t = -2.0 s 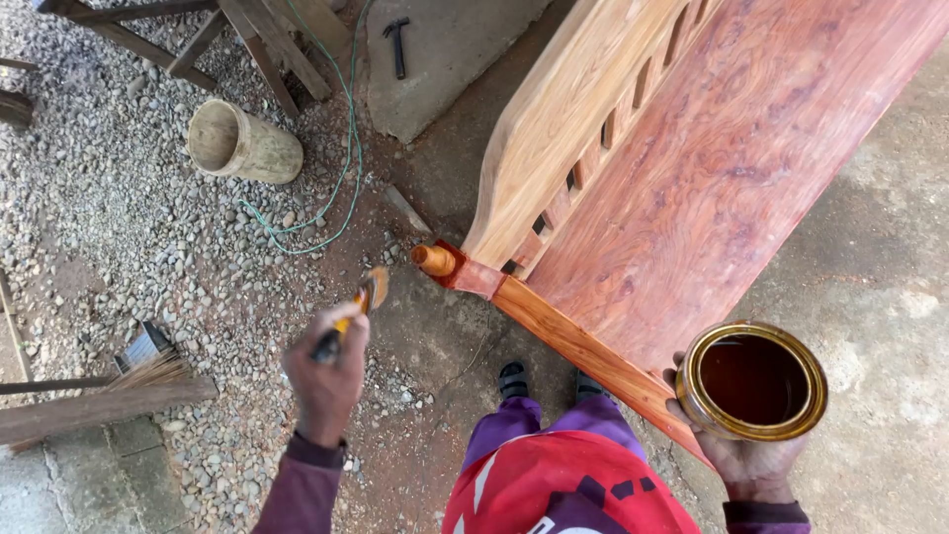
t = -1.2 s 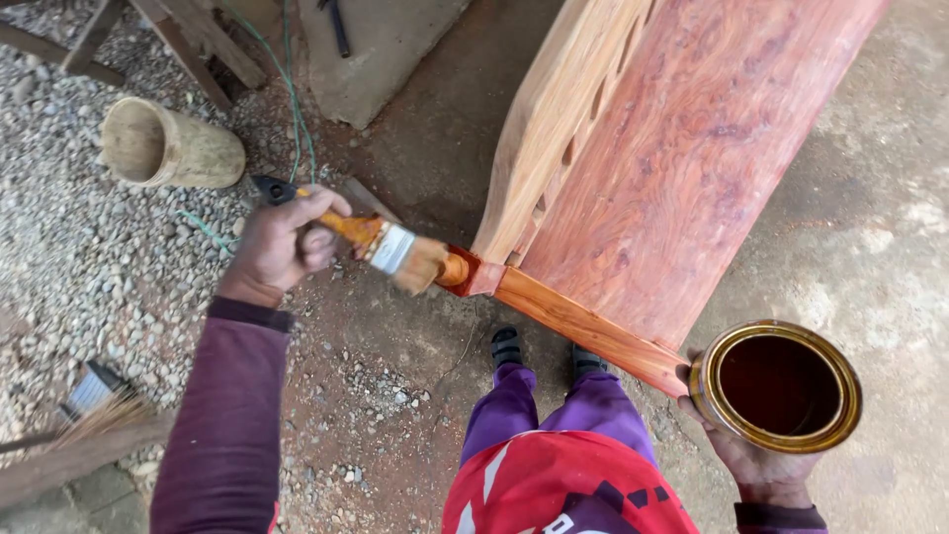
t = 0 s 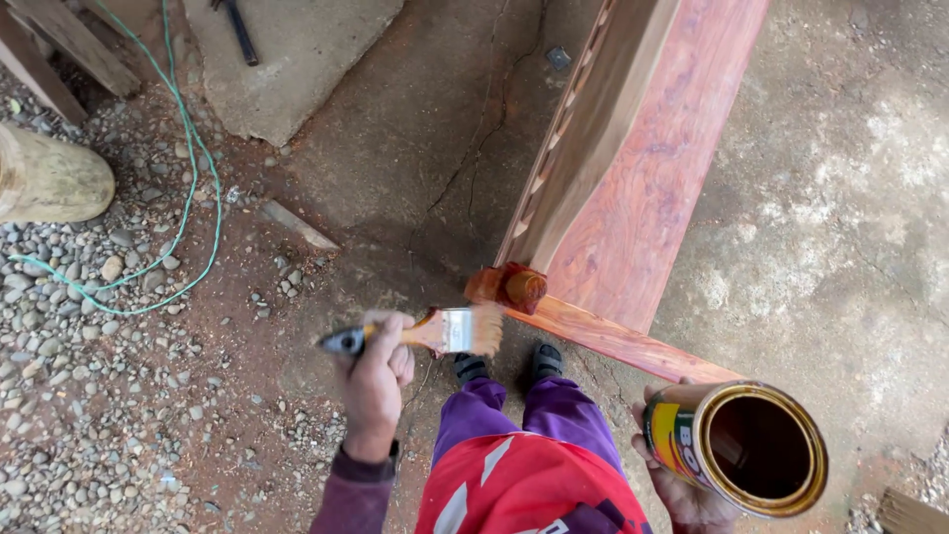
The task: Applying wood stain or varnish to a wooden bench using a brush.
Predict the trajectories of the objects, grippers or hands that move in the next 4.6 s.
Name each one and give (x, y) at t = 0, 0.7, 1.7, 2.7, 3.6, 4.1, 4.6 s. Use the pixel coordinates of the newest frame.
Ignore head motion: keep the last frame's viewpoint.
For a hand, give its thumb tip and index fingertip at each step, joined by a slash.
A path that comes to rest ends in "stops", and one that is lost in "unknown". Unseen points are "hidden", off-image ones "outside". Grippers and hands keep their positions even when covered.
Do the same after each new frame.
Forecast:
paintbrush with orange handle: (417, 334) (360, 349) (376, 283) (381, 286) (366, 291) (375, 284) (360, 313)
open green and yellow varnish can: (737, 445) (747, 427) (663, 493) (565, 493) (567, 503) (572, 496) (576, 491)
left hand: (401, 326)/(410, 331) (388, 364)/(379, 361) (354, 273)/(365, 274) (360, 267)/(363, 272) (362, 280)/(361, 287) (368, 266)/(371, 270) (355, 308)/(358, 311)
right hand: (732, 417)/(673, 375) (756, 412)/(686, 369) (634, 448)/(606, 411) (549, 459)/(526, 423) (544, 514)/(529, 471) unknown

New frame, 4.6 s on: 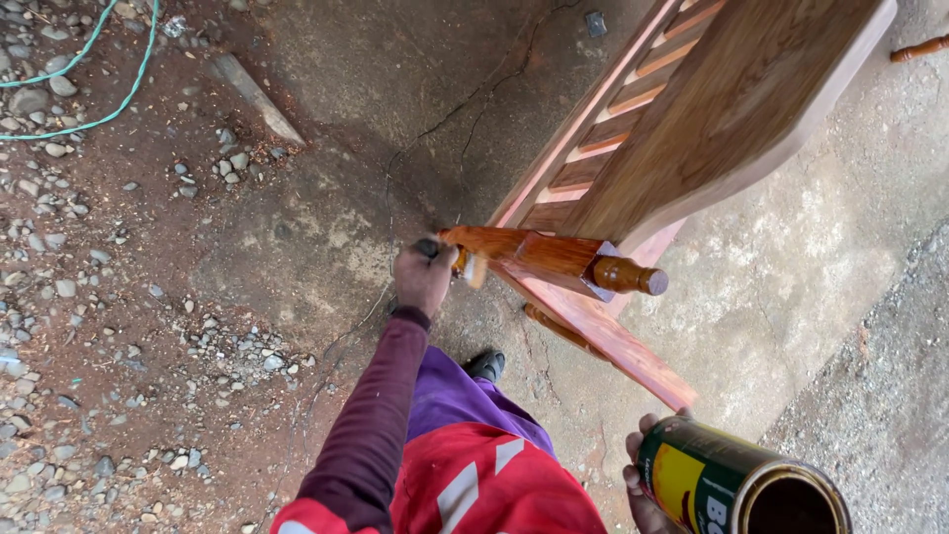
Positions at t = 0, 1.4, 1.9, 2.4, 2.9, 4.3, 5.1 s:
paintbrush with orange handle: (454, 258) (495, 312) (538, 351) (495, 318) (491, 327) (457, 280) (479, 298)
open green and yellow varnish can: (741, 484) (808, 456) (806, 456) (800, 447) (805, 454) (782, 443) (785, 447)
left hand: (451, 252)/(451, 256) (490, 317)/(487, 310) (513, 384)/(516, 361) (486, 333)/(478, 320) (485, 349)/(482, 332) (454, 294)/(448, 286) (481, 303)/(480, 298)
right hand: (699, 530)/(678, 483) (769, 433)/(733, 409) (776, 437)/(729, 407) (767, 430)/(726, 400) (773, 433)/(730, 408) (761, 427)/(711, 399) (768, 428)/(714, 405)

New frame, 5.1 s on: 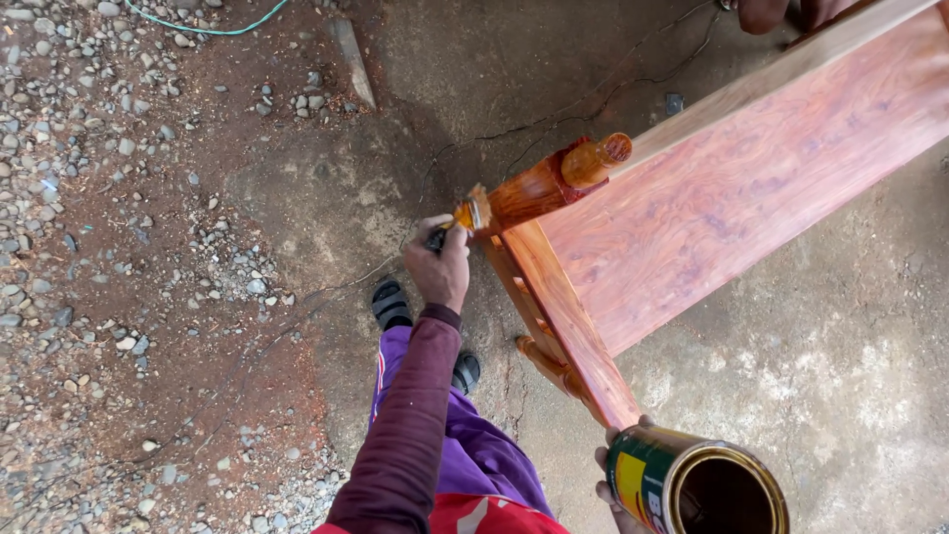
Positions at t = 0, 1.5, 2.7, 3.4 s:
paintbrush with orange handle: (458, 221) (427, 231) (451, 242) (613, 317)
open green and yellow varnish can: (695, 484) (672, 481) (673, 493) outside
left hand: (458, 225)/(460, 223) (393, 229)/(411, 226) (431, 255)/(439, 247) (618, 361)/(630, 315)
right hand: (684, 457)/(640, 418) (623, 438)/(589, 442) (657, 466)/(620, 433) (731, 506)/(703, 461)

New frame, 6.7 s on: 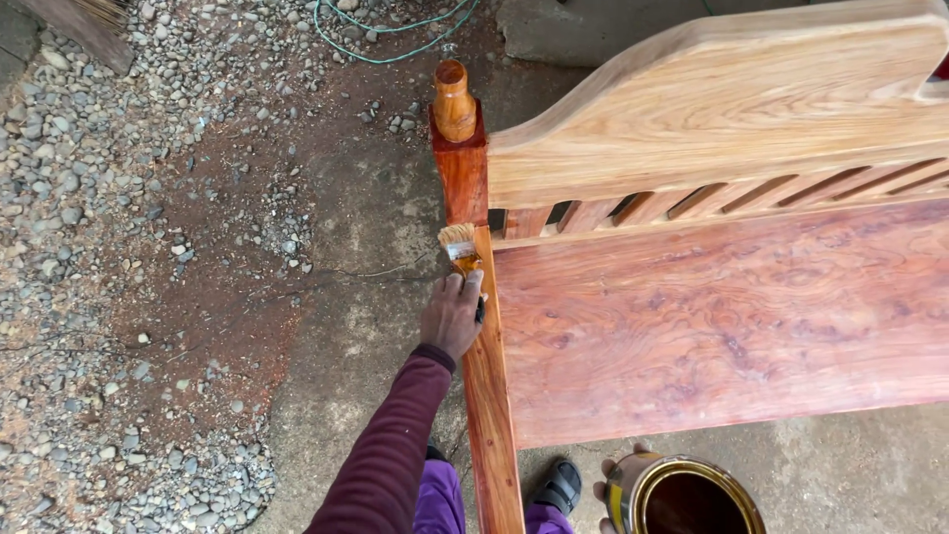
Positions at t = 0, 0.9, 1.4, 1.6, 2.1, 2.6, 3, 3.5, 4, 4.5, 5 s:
paintbrush with orange handle: (469, 270) (466, 245) (467, 245) (460, 272) (429, 277) (471, 391) (551, 528) (532, 490) (523, 485) (516, 480) (473, 477)
open green and yellow varnish can: (684, 501) (684, 509) (685, 513) (683, 513) (681, 509) (667, 490) (596, 458) (565, 468) (558, 473) (553, 473) (574, 458)
left hand: (483, 298)/(477, 271) (476, 273)/(472, 248) (471, 277)/(472, 254) (466, 294)/(463, 269) (452, 312)/(440, 293) (450, 419)/(450, 383) outside/(548, 506) (549, 504)/(537, 487) (531, 493)/(518, 485) (530, 490)/(515, 483) (443, 475)/(463, 462)

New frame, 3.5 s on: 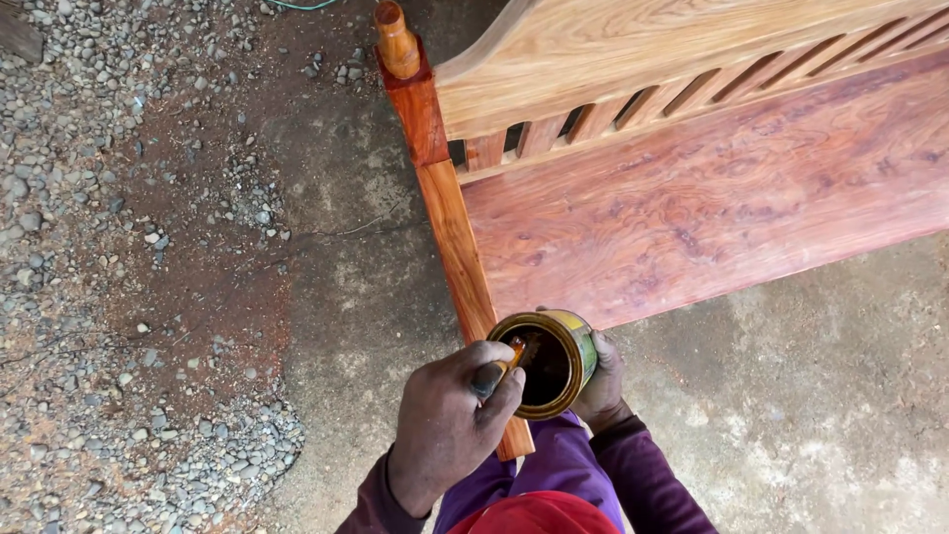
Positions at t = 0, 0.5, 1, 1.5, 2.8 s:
paintbrush with orange handle: (504, 363) (496, 363) (491, 363) (451, 369) (470, 381)
left hand: (521, 372)/(508, 361) (504, 368)/(492, 365) (504, 369)/(490, 366) (422, 372)/(440, 360) (412, 418)/(437, 383)
right hand: (598, 332)/(543, 312) (592, 337)/(543, 318) (588, 339)/(541, 320) (600, 334)/(560, 324) (600, 326)/(554, 318)

